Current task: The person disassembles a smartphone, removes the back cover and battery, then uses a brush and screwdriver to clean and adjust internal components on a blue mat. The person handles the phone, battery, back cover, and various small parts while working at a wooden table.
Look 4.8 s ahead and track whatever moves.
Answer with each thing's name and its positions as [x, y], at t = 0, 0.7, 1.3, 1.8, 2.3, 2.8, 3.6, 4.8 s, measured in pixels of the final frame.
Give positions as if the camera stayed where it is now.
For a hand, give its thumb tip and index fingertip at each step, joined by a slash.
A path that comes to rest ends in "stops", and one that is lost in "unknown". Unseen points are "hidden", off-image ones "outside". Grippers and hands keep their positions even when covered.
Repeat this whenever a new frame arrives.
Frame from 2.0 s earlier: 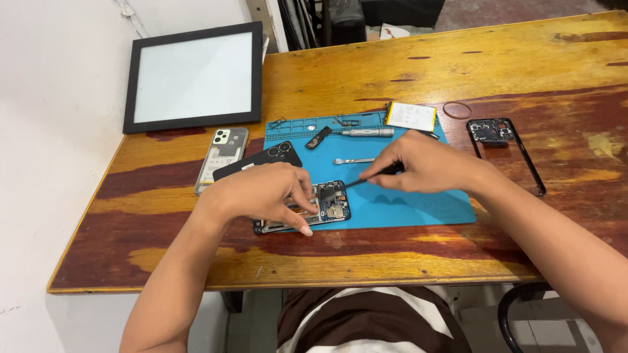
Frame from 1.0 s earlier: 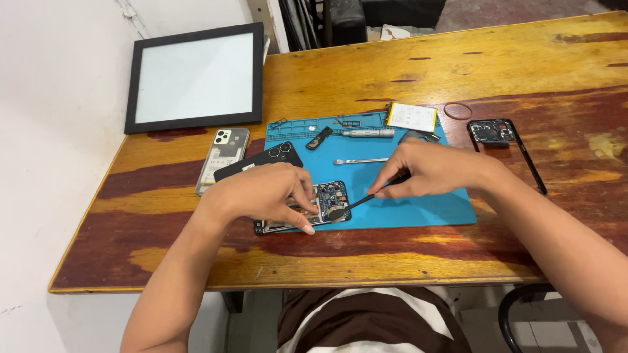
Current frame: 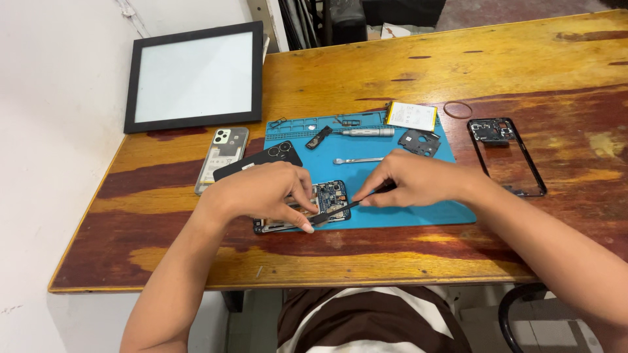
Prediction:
black cleaning brush: [359, 202] [338, 208] [318, 219] [324, 211] [330, 203] [332, 203] [330, 205] [332, 198]
left hand: [306, 233]/[313, 214] [289, 223]/[292, 186] [293, 223]/[294, 186] [294, 232]/[294, 188] [289, 232]/[294, 188] [291, 231]/[301, 187] [307, 227]/[312, 184] [301, 240]/[314, 182]
right hand: [368, 207]/[354, 200] [363, 206]/[348, 198] [358, 214]/[341, 206] [355, 209]/[359, 201] [360, 202]/[365, 196] [360, 202]/[362, 196] [359, 203]/[367, 197] [364, 195]/[378, 188]

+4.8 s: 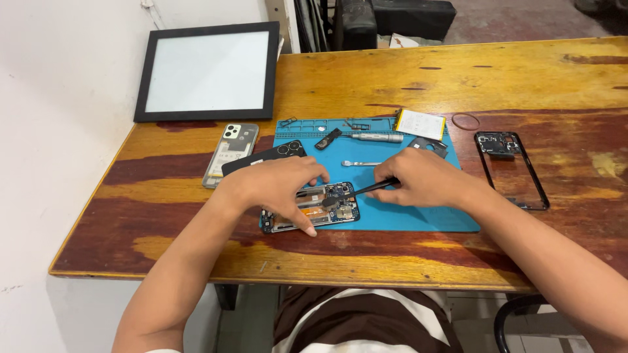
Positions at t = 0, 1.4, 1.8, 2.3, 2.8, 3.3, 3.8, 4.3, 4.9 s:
opened smartphone chassis: [310, 207] [346, 201] [347, 201] [378, 206] [397, 203] stops
black cleaning brush: [370, 188] [395, 155] [411, 143] [412, 143] [427, 140] stops
flat metal pry tool: [373, 164] [373, 164] [373, 164] [373, 164] [386, 154] [375, 151] [376, 150] [378, 151] [362, 145]
left hand: [309, 237]/[324, 181] [294, 222]/[302, 186] [303, 231]/[307, 182] [333, 227]/[339, 184] [359, 229]/[358, 181] [351, 229]/[357, 183] [347, 220]/[354, 185] [347, 219]/[354, 185] [348, 227]/[344, 185]
right hand: [374, 197]/[387, 191] [397, 166]/[404, 154] [411, 153]/[419, 144] [404, 160]/[401, 145] [399, 168]/[395, 156] [377, 168]/[375, 162] [373, 166]/[370, 162] [370, 167]/[367, 159] [360, 162]/[360, 153]

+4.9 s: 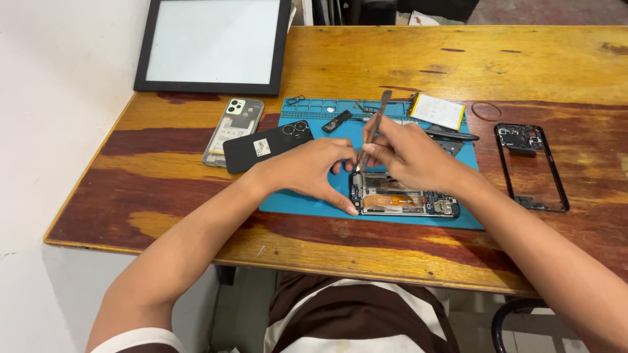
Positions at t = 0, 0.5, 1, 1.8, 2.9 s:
opened smartphone chassis: [403, 196] [404, 191] [406, 191] [389, 187] [388, 187]
flat metal pry tool: [374, 131] [384, 120] [398, 131] [399, 145] [396, 151]
left hand: [350, 216]/[349, 173] [350, 213]/[353, 157] [355, 215]/[365, 178] [351, 214]/[352, 172] [353, 213]/[354, 173]
right hand: [368, 149]/[369, 139] [374, 135]/[374, 131] [385, 142]/[385, 142] [375, 154]/[387, 158] [375, 164]/[385, 164]

